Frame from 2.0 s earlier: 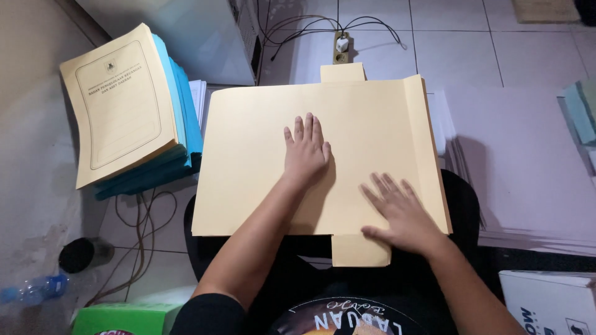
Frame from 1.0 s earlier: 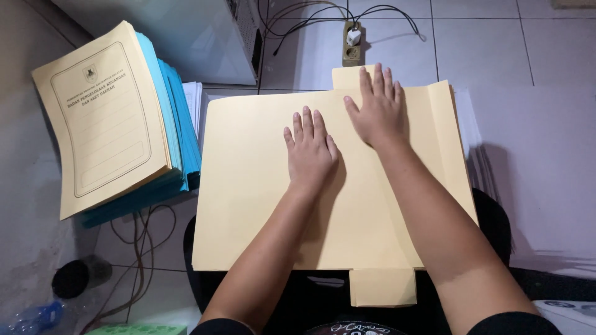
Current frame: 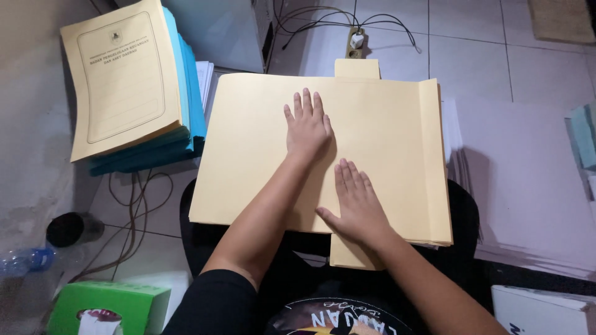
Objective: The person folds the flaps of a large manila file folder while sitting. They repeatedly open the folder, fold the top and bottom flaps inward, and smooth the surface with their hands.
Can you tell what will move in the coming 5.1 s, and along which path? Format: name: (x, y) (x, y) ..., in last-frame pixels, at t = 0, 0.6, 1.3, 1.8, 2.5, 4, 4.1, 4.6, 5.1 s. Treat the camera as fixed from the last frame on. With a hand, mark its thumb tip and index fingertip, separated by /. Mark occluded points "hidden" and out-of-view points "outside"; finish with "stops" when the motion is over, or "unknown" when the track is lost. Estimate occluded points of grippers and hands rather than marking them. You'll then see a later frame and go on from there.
left hand: (325, 117)/(317, 96) (324, 119)/(317, 98) (326, 118)/(319, 97) (326, 116)/(317, 96) (324, 117)/(317, 96) (322, 138)/(319, 116) (322, 128)/(318, 107) (321, 117)/(317, 98) (313, 113)/(307, 95)
right hand: (316, 209)/(337, 170) (324, 84)/(339, 72) (383, 102)/(410, 91) (329, 99)/(347, 78) (390, 102)/(411, 90) (393, 139)/(420, 123) (389, 141)/(415, 124) (320, 93)/(338, 74) (390, 99)/(419, 90)

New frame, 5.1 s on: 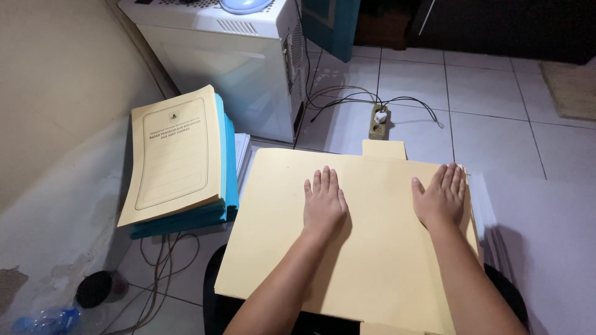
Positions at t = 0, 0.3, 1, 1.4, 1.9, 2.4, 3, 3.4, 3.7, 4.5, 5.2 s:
left hand: (339, 192)/(333, 173) (339, 191)/(331, 170) (340, 190)/(332, 169) (340, 190)/(332, 169) (340, 190)/(332, 169) (339, 191)/(332, 170) (396, 172)/(389, 153) (396, 173)/(389, 153) (395, 172)/(389, 155) (354, 189)/(348, 167) (352, 187)/(343, 165)
right hand: (415, 179)/(444, 170) (420, 240)/(449, 217) (357, 310)/(372, 269) (350, 309)/(364, 267) (349, 309)/(364, 266) (386, 275)/(407, 243) (413, 264)/(444, 240) stops

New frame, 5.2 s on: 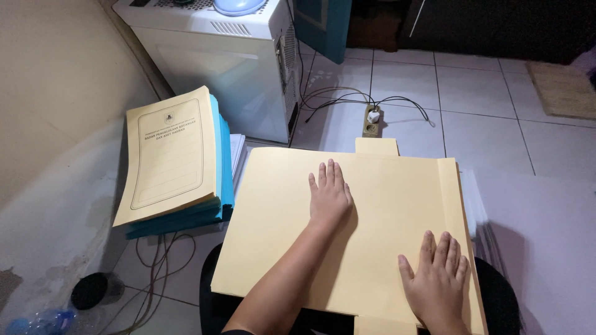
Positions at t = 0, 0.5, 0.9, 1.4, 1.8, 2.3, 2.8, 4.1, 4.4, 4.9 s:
left hand: (345, 185)/(336, 164) (347, 186)/(338, 167) (347, 187)/(338, 167) (346, 186)/(337, 167) (344, 186)/(337, 167) (344, 186)/(337, 167) (344, 186)/(337, 167) (347, 187)/(341, 168) (339, 189)/(336, 171) (325, 184)/(322, 166)
right hand: (402, 260)/(430, 233) (370, 189)/(389, 167) (357, 166)/(372, 154) (353, 165)/(361, 156) (355, 164)/(363, 155) (357, 164)/(361, 155) (360, 163)/(363, 155) (412, 219)/(438, 201) (393, 251)/(417, 227) (340, 224)/(343, 196)

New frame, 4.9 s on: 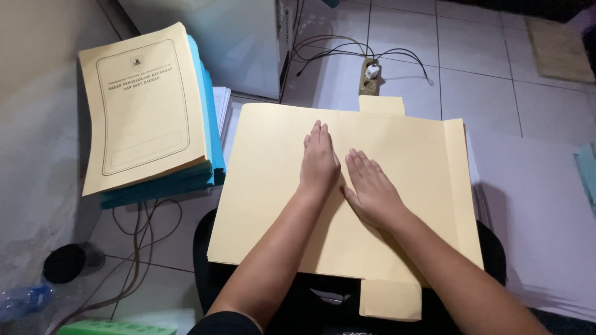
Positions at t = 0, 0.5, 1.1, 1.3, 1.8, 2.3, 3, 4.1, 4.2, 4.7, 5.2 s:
manila folder with flaps: (345, 191) (347, 192) (348, 195) (348, 194) (349, 194) (359, 200) (360, 201) hidden hidden hidden hidden
manila folder with printed cover: (143, 109) (143, 109) (143, 109) (143, 109) (143, 109) (143, 109) (143, 104) (351, 198) (349, 198) (345, 197) (339, 194)
left hand: (328, 146)/(325, 126) (332, 146)/(332, 129) (353, 241)/(351, 210) (348, 213)/(341, 186) (353, 134)/(343, 114) (236, 153)/(241, 143) (192, 132)/(188, 142) (347, 198)/(341, 161) (348, 203)/(342, 160) (343, 203)/(344, 168) (342, 205)/(340, 169)
right hand: (344, 189)/(347, 159) (396, 124)/(424, 107) (414, 198)/(440, 178) (414, 198)/(440, 179) (417, 196)/(444, 178) (274, 210)/(286, 174) (267, 202)/(279, 168) (447, 230)/(466, 197) (445, 229)/(463, 196) stops

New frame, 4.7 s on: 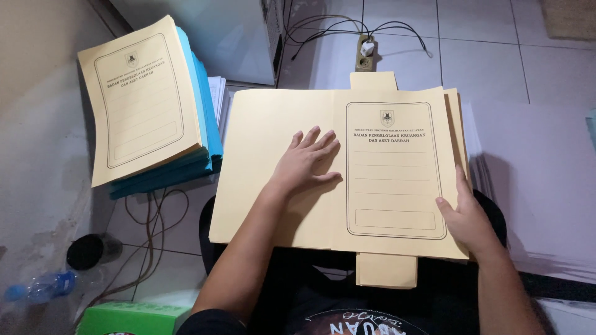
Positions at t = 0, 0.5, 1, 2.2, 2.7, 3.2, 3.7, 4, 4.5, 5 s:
left hand: (338, 177)/(338, 143) (338, 181)/(335, 145) (335, 163)/(338, 142) (341, 118)/(339, 102) (344, 122)/(339, 102) (356, 134)/(351, 110) (360, 132)/(354, 108) (361, 132)/(355, 108) (357, 131)/(352, 109) (359, 118)/(356, 92)
right hand: (439, 198)/(459, 166) (437, 195)/(456, 164) (451, 163)/(425, 150) (332, 199)/(332, 170) (390, 177)/(414, 158) (425, 192)/(435, 166) (415, 113)/(425, 92) (400, 202)/(407, 164) (346, 260)/(343, 219) (369, 125)/(376, 110)

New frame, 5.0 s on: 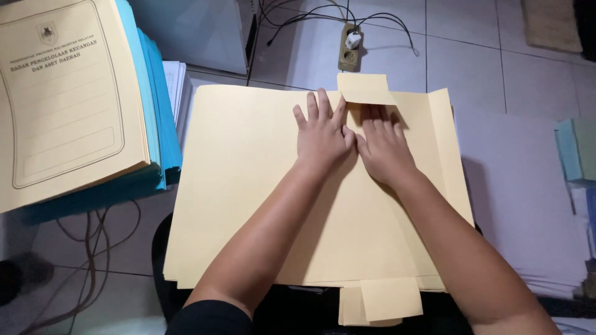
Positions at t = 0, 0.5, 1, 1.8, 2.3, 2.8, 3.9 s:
left hand: (345, 130)/(342, 99) (355, 133)/(347, 98) (356, 137)/(346, 102) (353, 131)/(342, 97) (343, 123)/(337, 96) stops
right hand: (355, 138)/(363, 119) (453, 188)/(457, 190) (453, 208)/(456, 199) (356, 150)/(361, 125) (357, 89)/(366, 96) (408, 145)/(422, 121) (349, 100)/(377, 81)

